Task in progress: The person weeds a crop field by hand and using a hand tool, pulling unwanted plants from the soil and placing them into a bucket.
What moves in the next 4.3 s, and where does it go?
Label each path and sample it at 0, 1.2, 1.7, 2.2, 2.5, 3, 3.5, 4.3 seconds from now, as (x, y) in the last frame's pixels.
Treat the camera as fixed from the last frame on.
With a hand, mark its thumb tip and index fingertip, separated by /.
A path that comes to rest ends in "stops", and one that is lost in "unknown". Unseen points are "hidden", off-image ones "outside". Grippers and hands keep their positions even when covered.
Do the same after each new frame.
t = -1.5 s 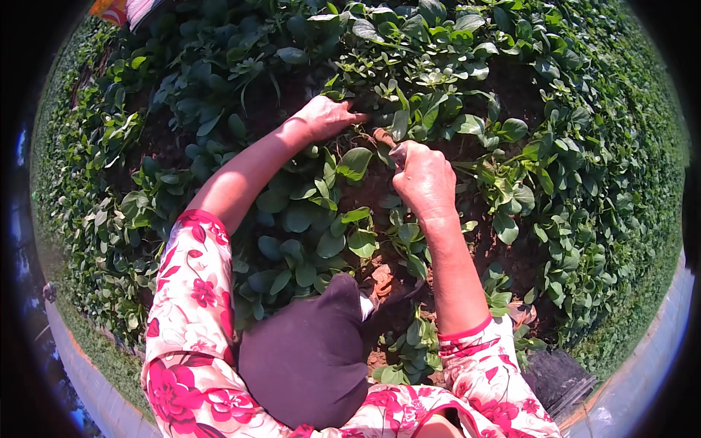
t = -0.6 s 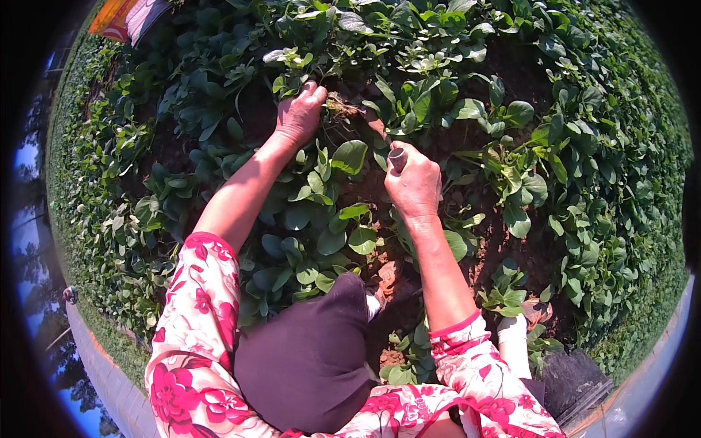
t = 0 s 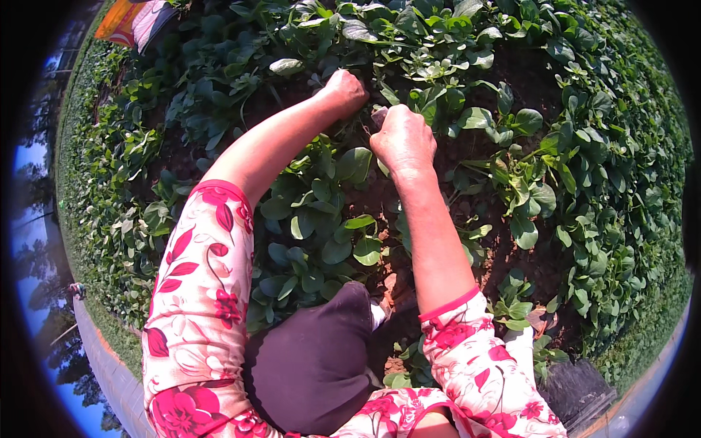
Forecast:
small metal hand hoe: (380, 115) (406, 138) (400, 117) (411, 130) (419, 139) (393, 156) (382, 151) (421, 138)
bunch of weeds with roots: (342, 115) (343, 103) (339, 74) (328, 96) (315, 98) (351, 122) (352, 125) (332, 95)
left hand: (353, 99)/(353, 98) (348, 117)/(378, 107) (372, 86)/(371, 88) (321, 105)/(325, 96) (302, 100)/(308, 95) (351, 126)/(363, 124) (343, 132)/(348, 126) (328, 105)/(333, 88)
right hand: (384, 132)/(381, 124) (414, 166)/(414, 157) (399, 129)/(400, 125) (418, 154)/(420, 145) (425, 165)/(429, 157) (407, 174)/(405, 166) (394, 176)/(395, 166) (444, 172)/(443, 158)

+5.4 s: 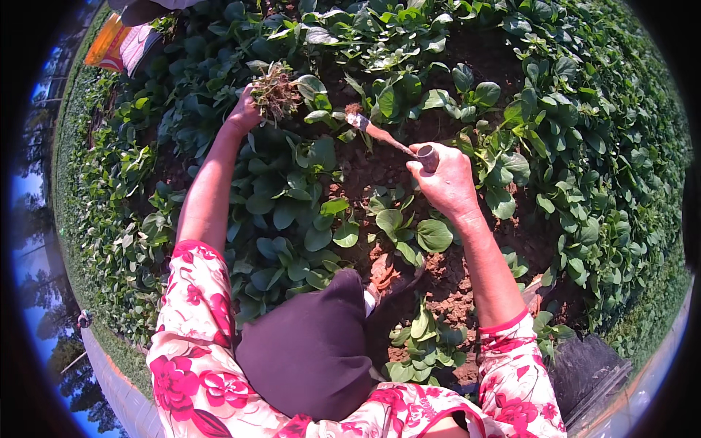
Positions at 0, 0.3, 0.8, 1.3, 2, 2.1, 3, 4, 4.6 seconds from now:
small metal hand hoe: (386, 137) (519, 259) (556, 423) (457, 427) outside outside hidden outside (556, 317)
bunch of weeds with roots: (275, 93) (285, 66) (672, 234) outside outside outside outside hidden hidden
left hand: (274, 102)/(280, 86) (280, 78)/(282, 61) (663, 168)/(671, 148) (586, 429)/(605, 422) (576, 264)/(585, 241) (560, 226)/(565, 204) (542, 155)/(534, 141) (531, 135)/(515, 121) (436, 132)/(438, 128)
right hand: (411, 164)/(414, 148) (536, 298)/(542, 280) outside (440, 437)/(444, 436) outside outside outside outside (566, 345)/(568, 331)

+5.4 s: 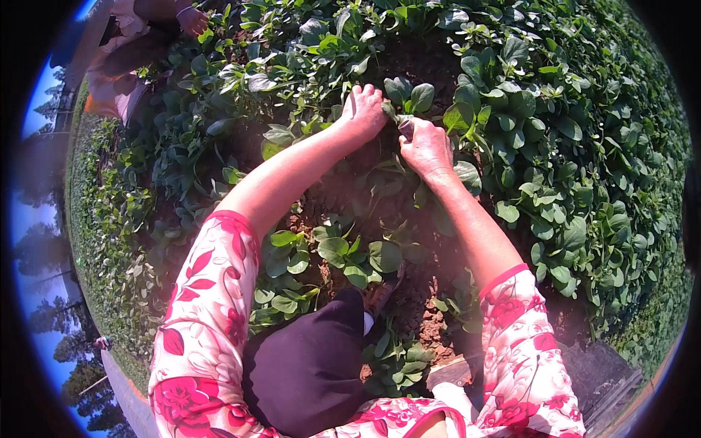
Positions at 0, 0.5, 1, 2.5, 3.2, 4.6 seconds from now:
small metal hand hoe: (403, 125) (378, 137) (383, 142) (394, 133) (373, 128) (368, 132)
left hand: (377, 117)/(376, 111) (357, 83)/(357, 77) (358, 83)/(358, 82) (364, 94)/(364, 88) (346, 91)/(351, 81) (307, 111)/(312, 104)
right hand: (400, 139)/(404, 127) (371, 142)/(376, 142) (379, 139)/(380, 137) (391, 135)/(391, 136) (368, 133)/(372, 133) (363, 141)/(367, 137)

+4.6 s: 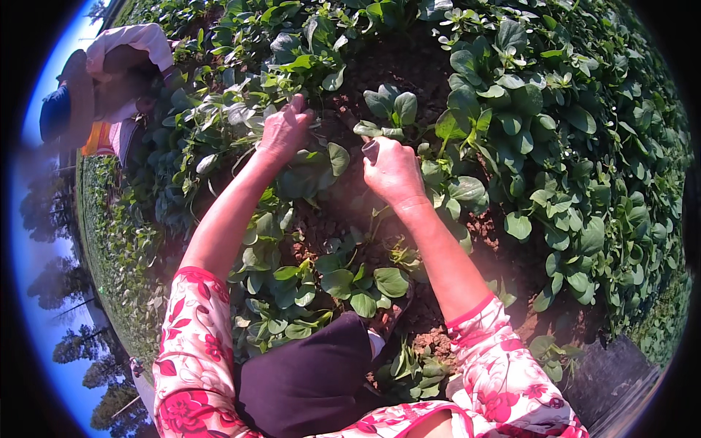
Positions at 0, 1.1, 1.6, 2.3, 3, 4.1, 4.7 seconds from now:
small metal hand hoe: (369, 146) (347, 124) (350, 117) (369, 185) (359, 172) (344, 155) (357, 187)
bunch of weeds with roots: (274, 118) (288, 102) (279, 119) (307, 137) (310, 139) (308, 130) (306, 129)
left hand: (304, 126)/(308, 118) (314, 94)/(314, 95) (321, 110)/(309, 95) (320, 153)/(313, 132) (308, 136)/(309, 134) (317, 140)/(310, 134) (298, 138)/(295, 133)
right hand: (366, 157)/(369, 150) (353, 135)/(351, 130) (352, 127)/(350, 123) (384, 210)/(380, 193) (365, 189)/(362, 174) (348, 166)/(344, 158) (382, 201)/(372, 196)

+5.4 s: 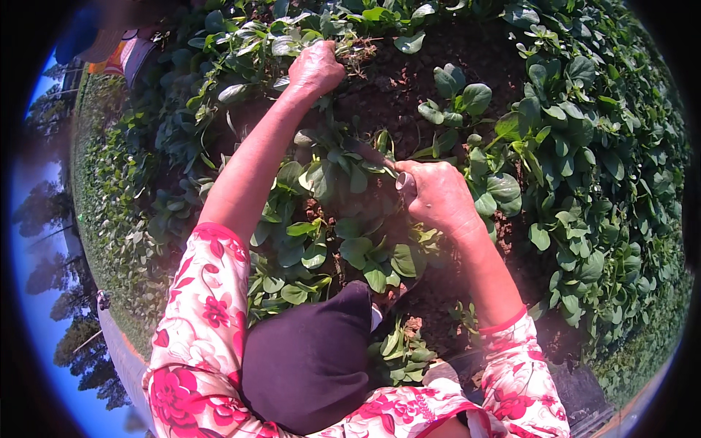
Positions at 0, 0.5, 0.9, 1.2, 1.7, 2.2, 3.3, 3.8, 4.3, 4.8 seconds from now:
small metal hand hoe: (383, 162) (410, 121) (416, 134) (410, 131) (403, 134) (392, 124) (415, 202) (411, 183) (398, 178) (402, 209)
bunch of weeds with roots: (344, 51) (369, 77) (335, 47) (347, 66) (333, 40) (337, 51) (373, 105) (368, 111) (366, 106) (335, 151)
left hand: (332, 63)/(332, 55) (361, 87)/(359, 82) (336, 60)/(332, 60) (342, 76)/(341, 72) (323, 55)/(324, 54) (325, 68)/(322, 62) (368, 122)/(355, 114) (358, 128)/(351, 118) (350, 118)/(348, 114) (315, 177)/(318, 161)
right hand: (413, 187)/(403, 175) (413, 129)/(411, 119) (421, 148)/(420, 131) (413, 140)/(410, 132) (406, 143)/(398, 132) (414, 147)/(403, 131) (435, 232)/(427, 214) (414, 192)/(412, 178) (395, 186)/(396, 175) (418, 232)/(416, 218)

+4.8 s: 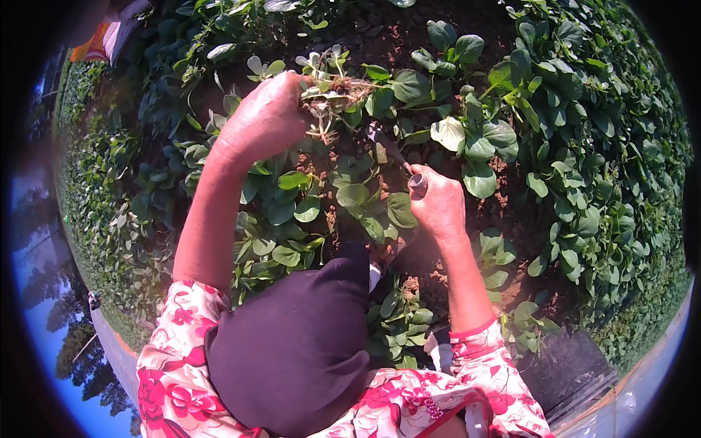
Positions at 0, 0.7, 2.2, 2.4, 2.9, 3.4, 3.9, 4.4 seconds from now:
small metal hand hoe: (398, 158) (398, 115) (406, 128) (405, 131) (402, 112) (430, 170) (381, 115) (378, 148)
bunch of weeds with roots: (331, 93) (305, 124) (305, 128) (303, 140) (344, 167) (382, 176) (339, 175) (345, 137)
left hand: (310, 118)/(312, 104) (342, 125)/(341, 117) (349, 114)/(348, 113) (349, 133)/(350, 132) (336, 178)/(333, 173) (365, 181)/(362, 176) (320, 182)/(320, 177) (334, 145)/(333, 132)
right hand: (415, 181)/(412, 167) (410, 138)/(405, 119) (420, 151)/(419, 134) (419, 155)/(418, 136) (415, 133)/(415, 113) (458, 204)/(452, 184) (393, 132)/(398, 122) (388, 167)/(391, 157)

